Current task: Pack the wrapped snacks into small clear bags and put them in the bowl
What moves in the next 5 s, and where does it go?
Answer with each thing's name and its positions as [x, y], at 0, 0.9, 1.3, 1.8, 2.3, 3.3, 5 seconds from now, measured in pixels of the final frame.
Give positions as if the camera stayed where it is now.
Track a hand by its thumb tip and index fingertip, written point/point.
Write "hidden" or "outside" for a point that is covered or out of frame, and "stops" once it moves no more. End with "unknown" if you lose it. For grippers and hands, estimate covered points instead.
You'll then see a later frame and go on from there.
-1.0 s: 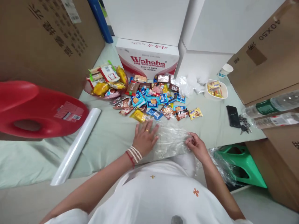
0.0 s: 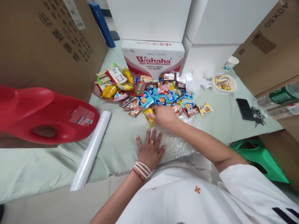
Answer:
clear plastic wrap sheet: [177, 141] [177, 141] [178, 137] [176, 132] [174, 130] [174, 134] [238, 81]
yellow wrapped cake: [149, 116] [171, 136] [174, 135] [174, 135] [174, 134] [170, 135] [238, 81]
left hand: [163, 146]/[162, 133] [152, 150]/[153, 134] [149, 157]/[154, 156] [138, 127]/[134, 126] [167, 140]/[172, 134] [160, 137]/[156, 141] [144, 143]/[138, 139]
right hand: [152, 114]/[157, 112] [181, 144]/[173, 134] [196, 151]/[190, 151] [192, 119]/[189, 118] [171, 120]/[170, 119] [175, 143]/[169, 143] [244, 80]/[234, 80]

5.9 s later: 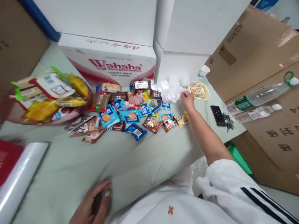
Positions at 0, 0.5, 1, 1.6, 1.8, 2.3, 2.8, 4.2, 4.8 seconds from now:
clear plastic wrap sheet: [176, 95] [164, 140] [159, 150] [148, 158] [150, 164] [154, 156] [154, 154] [159, 158] [158, 171]
right hand: [180, 95]/[179, 95] [161, 147]/[161, 141] [172, 145]/[174, 142] [154, 162]/[150, 163] [157, 158]/[154, 157] [163, 150]/[161, 147] [176, 138]/[177, 136] [165, 143]/[163, 141] [166, 154]/[159, 151]

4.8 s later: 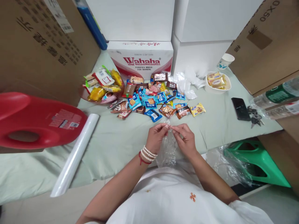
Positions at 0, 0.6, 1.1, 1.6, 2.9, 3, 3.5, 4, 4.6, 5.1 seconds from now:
clear plastic wrap sheet: [168, 143] [169, 131] [154, 119] [157, 131] [152, 130] [150, 130] [155, 138] [162, 135] [168, 139] [167, 141]
left hand: [171, 125]/[170, 128] [149, 120]/[148, 123] [155, 124]/[155, 128] [131, 126]/[132, 132] [132, 138]/[125, 134] [131, 141]/[126, 131] [127, 152]/[129, 156] [138, 148]/[143, 148] [158, 166]/[163, 157] [142, 159]/[152, 147]
right hand: [176, 131]/[170, 128] [184, 117]/[184, 120] [157, 127]/[161, 131] [183, 113]/[185, 115] [173, 131]/[174, 121] [174, 132]/[175, 121] [177, 133]/[176, 123] [182, 130]/[181, 121] [182, 129]/[181, 123] [188, 135]/[186, 129]

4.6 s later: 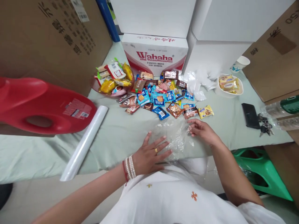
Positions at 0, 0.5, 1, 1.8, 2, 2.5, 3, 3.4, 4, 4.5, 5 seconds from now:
clear plastic wrap sheet: [174, 138] [172, 140] [169, 147] [163, 143] [171, 139] [174, 138] [148, 132] [154, 137] [159, 140] stops
dark blue snack packet: [161, 113] [161, 113] [161, 113] [161, 113] [161, 113] [161, 113] [161, 113] [161, 113] [157, 112] [181, 92] [192, 93]
left hand: [162, 164]/[168, 155] [147, 156]/[157, 145] [153, 154]/[150, 155] [142, 144]/[149, 141] [154, 141]/[160, 136] [159, 122]/[158, 121] [131, 124]/[126, 122] [143, 136]/[149, 134] [143, 151]/[150, 142] [143, 152]/[150, 142] [147, 147]/[152, 139]
right hand: [189, 130]/[188, 123] [194, 137]/[192, 130] [174, 134]/[173, 128] [147, 114]/[138, 106] [156, 110]/[149, 102] [166, 134]/[164, 123] [153, 141]/[151, 127] [156, 144]/[152, 132] [158, 115]/[161, 111] [181, 98]/[179, 91] [189, 101]/[191, 96]

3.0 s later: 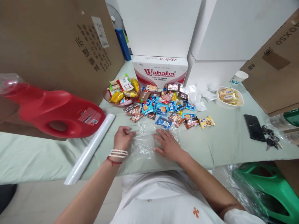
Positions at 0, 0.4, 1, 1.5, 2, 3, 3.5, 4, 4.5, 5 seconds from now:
clear plastic wrap sheet: [150, 140] [156, 145] [160, 148] [160, 148] [160, 148] [158, 149] [158, 139] [160, 139] [156, 140] [158, 144]
dark blue snack packet: [164, 123] [164, 123] [159, 121] [182, 102] [192, 104] [163, 143] [163, 143] [166, 142] [161, 143] [158, 144]
dark blue snack packet: hidden hidden hidden hidden [191, 104] [156, 142] [156, 142] [159, 140] [159, 142] [155, 145]
left hand: [135, 131]/[130, 130] [146, 144]/[152, 142] [145, 158]/[152, 150] [144, 160]/[151, 150] [148, 155]/[154, 147] [136, 168]/[144, 164] [137, 132]/[133, 130] [156, 146]/[164, 139] [156, 147]/[162, 144] [148, 144]/[146, 143]
right hand: [155, 149]/[153, 135] [157, 152]/[155, 140] [161, 123]/[164, 120] [183, 109]/[181, 102] [190, 111]/[192, 106] [177, 169]/[172, 169] [179, 137]/[182, 139] [164, 129]/[163, 125] [164, 148]/[156, 144] [165, 148]/[155, 148]

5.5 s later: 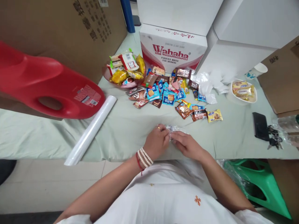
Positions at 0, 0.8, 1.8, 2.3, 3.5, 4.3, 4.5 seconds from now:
clear plastic wrap sheet: [172, 133] [170, 129] [246, 89] stops
dark blue snack packet: [171, 134] [169, 129] [246, 89] stops
dark blue snack packet: [162, 132] [168, 128] hidden hidden hidden hidden hidden
clear plastic wrap sheet: hidden [210, 97] [210, 97] [210, 95] [175, 136] [180, 132] [182, 124]
left hand: [167, 135]/[171, 134] [172, 136]/[170, 119] unknown
right hand: [175, 140]/[166, 136] [166, 134]/[167, 126] [262, 79]/[259, 82] [211, 101]/[211, 103] [181, 131]/[181, 134] [211, 122]/[212, 122] [209, 118]/[209, 118]

